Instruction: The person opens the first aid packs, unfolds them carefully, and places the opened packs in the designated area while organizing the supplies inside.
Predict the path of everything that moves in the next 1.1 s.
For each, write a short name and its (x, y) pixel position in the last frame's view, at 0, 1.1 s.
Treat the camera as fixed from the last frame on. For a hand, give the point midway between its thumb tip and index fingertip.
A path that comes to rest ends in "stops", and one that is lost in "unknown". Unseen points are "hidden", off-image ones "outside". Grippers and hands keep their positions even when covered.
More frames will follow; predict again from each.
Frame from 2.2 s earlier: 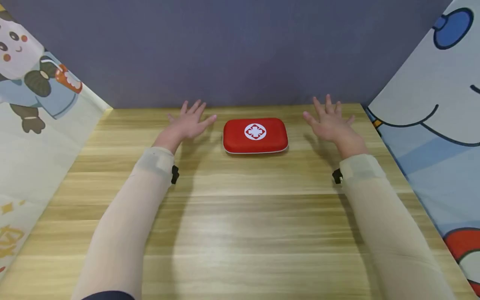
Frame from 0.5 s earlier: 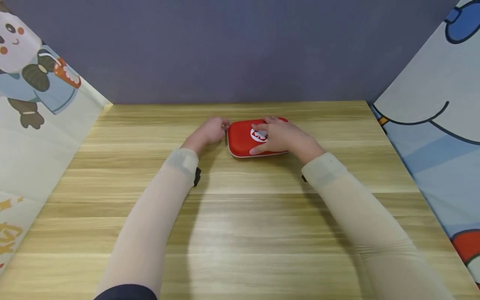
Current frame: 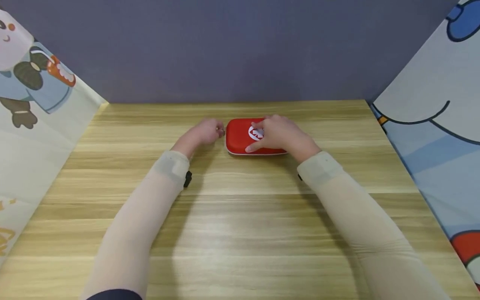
left hand: (222, 135) (217, 152)

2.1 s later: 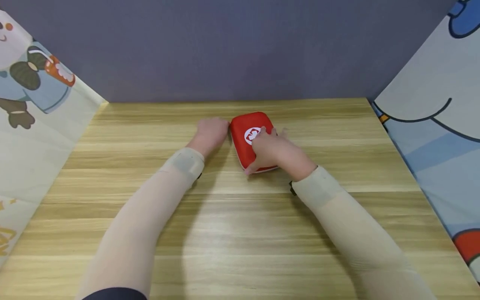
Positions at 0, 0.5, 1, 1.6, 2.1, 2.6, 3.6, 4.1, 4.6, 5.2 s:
red zippered first aid case: (255, 142) (256, 143) (256, 143) (256, 142) (259, 142) (265, 145) stops
left hand: (223, 132) (228, 134) (226, 145) (230, 163) (231, 171) (231, 173) (228, 147) (226, 155) (226, 161) (231, 169)

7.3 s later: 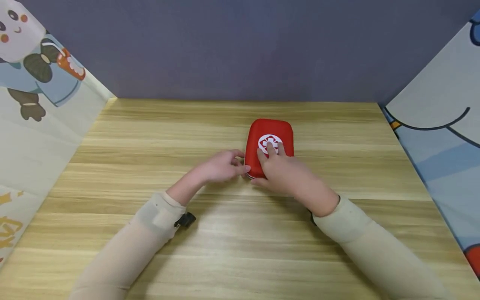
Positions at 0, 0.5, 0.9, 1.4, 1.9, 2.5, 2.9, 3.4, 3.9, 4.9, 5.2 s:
left hand: (252, 164) (249, 161) (249, 163) (253, 159) (245, 161) (231, 162) (232, 160) (232, 156) (234, 154) stops
right hand: (257, 165) (254, 164) (260, 155) (270, 148) (278, 144) (318, 145) (314, 159) (310, 162) (313, 164) (308, 155) (277, 119)

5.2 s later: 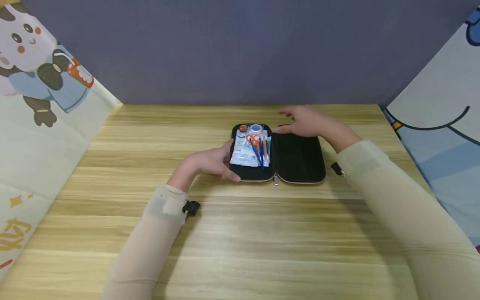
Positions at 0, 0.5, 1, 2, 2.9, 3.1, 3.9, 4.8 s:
small roll of medical tape: (256, 128) (254, 127) (258, 117) (305, 133) (290, 133) stops
right hand: (278, 120) (256, 128) (262, 118) (310, 134) (302, 130) (300, 129) (301, 127) (239, 161)

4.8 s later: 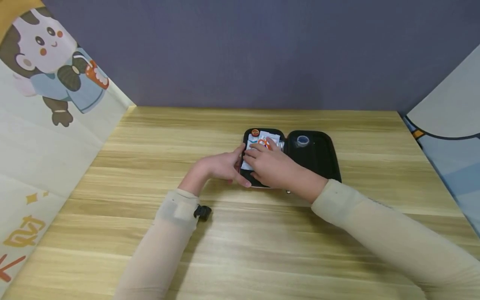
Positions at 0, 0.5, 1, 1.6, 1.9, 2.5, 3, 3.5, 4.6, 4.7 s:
packet of cotton swabs: (259, 151) (256, 148) (272, 135) (341, 134) (334, 159) (322, 164) (314, 169) (310, 169) stops
right hand: (250, 167) (251, 158) (289, 111) (358, 123) (345, 168) (336, 182) (327, 172) (322, 173) (322, 169) (323, 165)

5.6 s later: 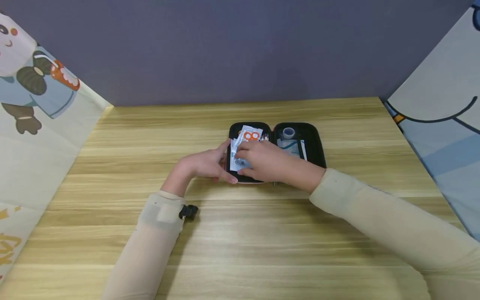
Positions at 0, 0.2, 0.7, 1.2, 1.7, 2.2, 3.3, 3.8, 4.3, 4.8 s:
white dressing packet with green print: (241, 160) (240, 160) (239, 159) (240, 150) (248, 139) (297, 129) (327, 154) (322, 157) (325, 158) (319, 154)
right hand: (240, 166) (240, 170) (242, 169) (242, 161) (251, 126) (303, 104) (317, 133) (307, 139) stops

